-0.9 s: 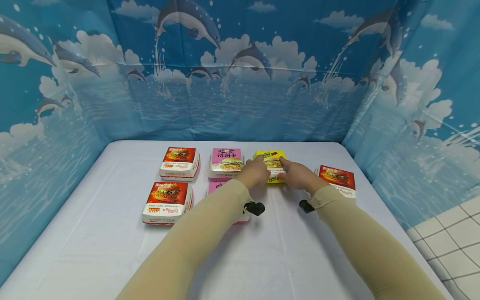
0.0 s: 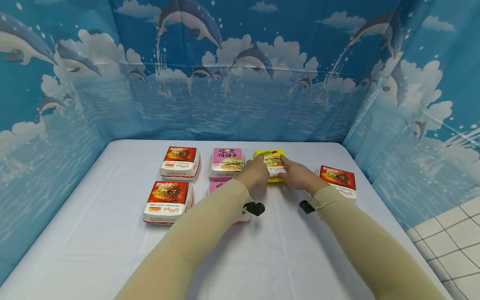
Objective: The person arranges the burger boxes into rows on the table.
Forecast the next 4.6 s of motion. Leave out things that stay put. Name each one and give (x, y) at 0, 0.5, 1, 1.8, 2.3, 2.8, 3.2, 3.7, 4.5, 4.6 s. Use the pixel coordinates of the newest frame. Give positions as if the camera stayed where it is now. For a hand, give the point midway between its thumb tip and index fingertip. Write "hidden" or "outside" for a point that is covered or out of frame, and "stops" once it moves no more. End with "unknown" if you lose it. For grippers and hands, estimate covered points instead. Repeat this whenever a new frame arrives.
left hand: (270, 165) (269, 164) (270, 166) (296, 169) (316, 182) (332, 193) (334, 197) (333, 197) (328, 193) (327, 193)
right hand: (286, 164) (286, 164) (286, 165) (313, 154) (343, 167) (345, 176) stops

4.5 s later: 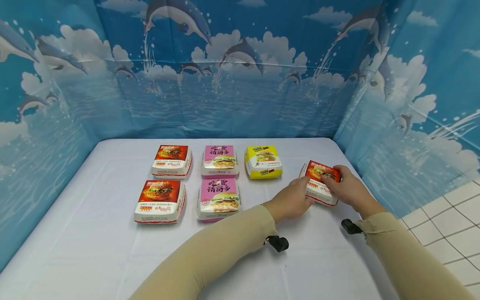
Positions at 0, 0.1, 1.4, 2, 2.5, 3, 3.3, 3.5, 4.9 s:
red and white burger box: (320, 182) (320, 183) (308, 183) (297, 189) (285, 196) (279, 199) stops
left hand: (319, 188) (319, 188) (309, 190) (298, 196) (286, 202) (282, 206) stops
right hand: (337, 171) (337, 171) (325, 171) (314, 177) (302, 185) (296, 188) stops

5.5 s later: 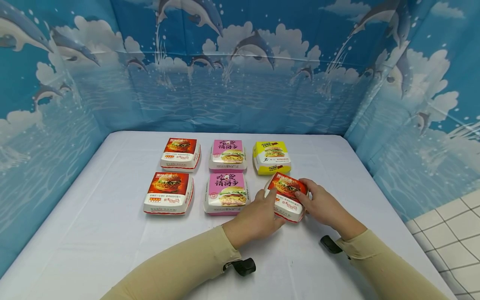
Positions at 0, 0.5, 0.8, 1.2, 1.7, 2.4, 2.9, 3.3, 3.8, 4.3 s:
left hand: (288, 204) (288, 204) (288, 201) (289, 197) stops

